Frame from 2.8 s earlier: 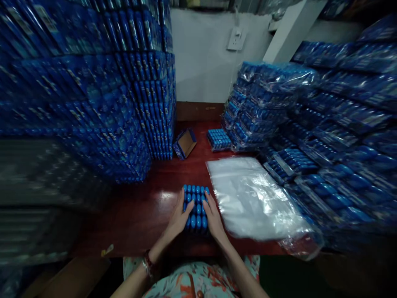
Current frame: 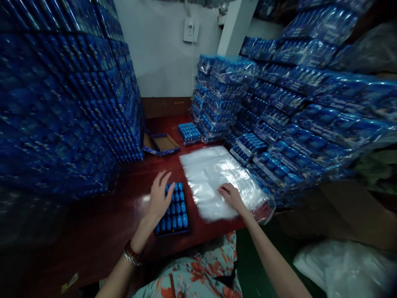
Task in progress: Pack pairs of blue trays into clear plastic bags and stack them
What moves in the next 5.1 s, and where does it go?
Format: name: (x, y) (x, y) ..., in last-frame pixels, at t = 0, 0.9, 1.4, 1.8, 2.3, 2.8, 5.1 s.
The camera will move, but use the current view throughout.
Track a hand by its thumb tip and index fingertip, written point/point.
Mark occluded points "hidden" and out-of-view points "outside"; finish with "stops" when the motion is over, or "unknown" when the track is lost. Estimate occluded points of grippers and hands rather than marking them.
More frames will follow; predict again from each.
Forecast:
tray of blue tubes: (173, 209) (173, 209) (173, 209) (173, 209) (173, 209) (173, 209) (172, 236)
clear plastic bag: (217, 180) (212, 180) (186, 171) (170, 165) (162, 170) (161, 169) (169, 222)
left hand: (175, 186)/(173, 173) (204, 180)/(212, 171) (185, 167)/(184, 164) (164, 166)/(161, 158) (158, 167)/(160, 164) (142, 178)/(142, 176) (145, 297)/(155, 286)
right hand: (219, 187)/(219, 192) (214, 167)/(216, 172) (189, 164)/(190, 168) (172, 162)/(181, 157) (166, 166)/(162, 163) (183, 168)/(184, 165) (202, 270)/(199, 261)

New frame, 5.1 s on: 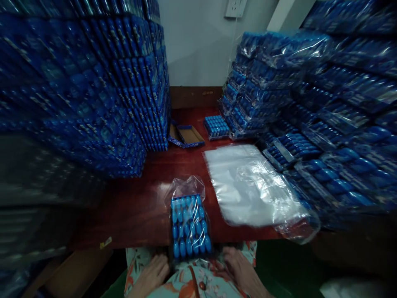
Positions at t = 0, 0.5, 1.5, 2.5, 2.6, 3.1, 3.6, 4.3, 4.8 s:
tray of blue tubes: (190, 227) (188, 206) (181, 176) (176, 179) (175, 180) (176, 180) (182, 172) (184, 175) (180, 186)
clear plastic bag: (189, 214) (189, 216) (180, 160) (172, 168) (171, 169) (173, 164) (183, 173) (183, 176) (179, 186)
left hand: (162, 273)/(171, 266) (168, 235)/(172, 241) (157, 142)/(164, 142) (155, 139)/(161, 141) (154, 139)/(159, 141) (146, 138)/(151, 141) (183, 191)/(193, 188) (169, 186)/(173, 187) (163, 165)/(171, 176)
right hand: (220, 269)/(217, 259) (213, 224)/(213, 233) (212, 131)/(218, 131) (155, 140)/(156, 143) (169, 118)/(168, 123) (200, 176)/(184, 160) (204, 169)/(197, 156) (204, 157)/(201, 162) (206, 177)/(198, 179)

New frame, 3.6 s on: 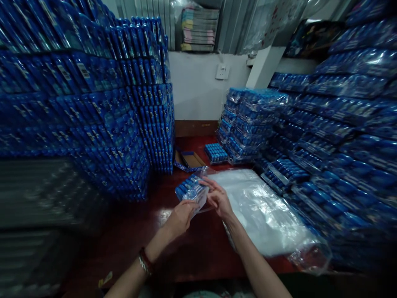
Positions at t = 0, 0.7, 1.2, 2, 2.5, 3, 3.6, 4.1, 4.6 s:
tray of blue tubes: (192, 192) (192, 196) (191, 204) (201, 216) (218, 140) (219, 140) (217, 145) stops
blue-edged cardboard tray: (192, 161) (192, 161) (192, 161) (192, 161) (192, 161) (192, 161) (200, 188) (199, 211) (202, 211)
clear plastic bag: (194, 192) (192, 196) (191, 204) (201, 216) (218, 140) (219, 140) (217, 145) stops
left hand: (191, 212)/(201, 209) (178, 207)/(182, 208) (174, 186)/(181, 197) unknown
right hand: (210, 190)/(203, 179) (208, 179)/(206, 184) (212, 198)/(205, 201) (210, 223)/(212, 207) (223, 139)/(222, 137) (224, 142)/(223, 140) (206, 209)/(195, 205) (188, 207)/(184, 204) (195, 192)/(191, 191)

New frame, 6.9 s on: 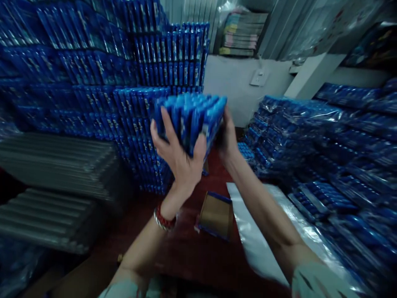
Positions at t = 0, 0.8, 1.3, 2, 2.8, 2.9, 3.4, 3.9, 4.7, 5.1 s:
pack of blue tubes: (191, 116) (183, 180) (219, 208) (221, 244) (230, 273) (230, 271) (218, 272) (213, 255) (216, 239) (216, 239)
clear plastic bag: (270, 228) (270, 228) (270, 228) (270, 228) (270, 228) (270, 228) (270, 228) (270, 228) (267, 226) (238, 198)
left hand: (200, 134)/(165, 111) (178, 193)/(163, 187) (207, 212)/(198, 199) (210, 235)/(203, 218) (223, 253)/(218, 232) (222, 252)/(217, 232) (210, 224)/(213, 222) (207, 246)/(196, 225) (230, 224)/(228, 205) (244, 200)/(252, 194)

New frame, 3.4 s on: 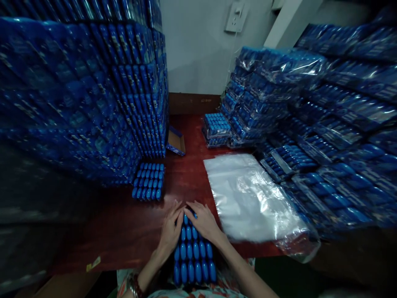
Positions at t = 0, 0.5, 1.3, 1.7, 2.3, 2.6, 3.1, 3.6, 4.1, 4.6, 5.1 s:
pack of blue tubes: (194, 251) (189, 237) (192, 220) (192, 220) (192, 220) (192, 220) (192, 220) (192, 220) (192, 220) (191, 241) (191, 246)
clear plastic bag: (246, 197) (246, 197) (242, 195) (214, 176) (195, 173) (192, 171) (193, 162) (192, 169) (190, 171) (187, 182) (185, 184)
left hand: (183, 210)/(188, 205) (181, 234)/(170, 213) (200, 211)/(198, 190) (217, 179)/(225, 170) (181, 169)/(184, 167) (173, 166)/(180, 161) (168, 158)/(174, 156) (180, 182)/(184, 179) (179, 177)/(183, 176) (172, 204)/(177, 197) (171, 214)/(172, 205)
right hand: (185, 208)/(184, 203) (199, 219)/(200, 202) (236, 186)/(234, 192) (229, 172)/(225, 172) (198, 173)/(201, 167) (195, 168)/(199, 171) (214, 160)/(213, 160) (205, 181)/(199, 180) (206, 179)/(202, 179) (203, 198)/(200, 200) (205, 204)/(203, 203)

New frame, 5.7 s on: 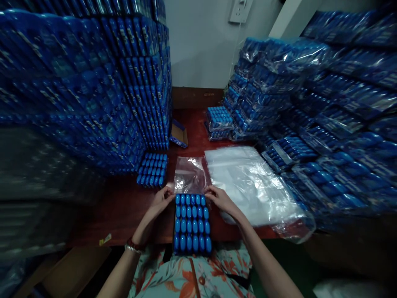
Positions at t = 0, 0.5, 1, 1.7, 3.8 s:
pack of blue tubes: (192, 223) (192, 223) (189, 223) (186, 179) (183, 171)
clear plastic bag: (190, 176) (190, 198) (189, 214) (187, 168) (181, 171)
left hand: (175, 194)/(173, 195) (159, 242)/(169, 237) (159, 258)/(170, 259) (168, 151)/(168, 149) (152, 143)/(159, 146)
right hand: (206, 193)/(204, 193) (220, 239)/(211, 241) (220, 247)/(218, 256) (218, 136)/(216, 142) (363, 72)/(339, 69)

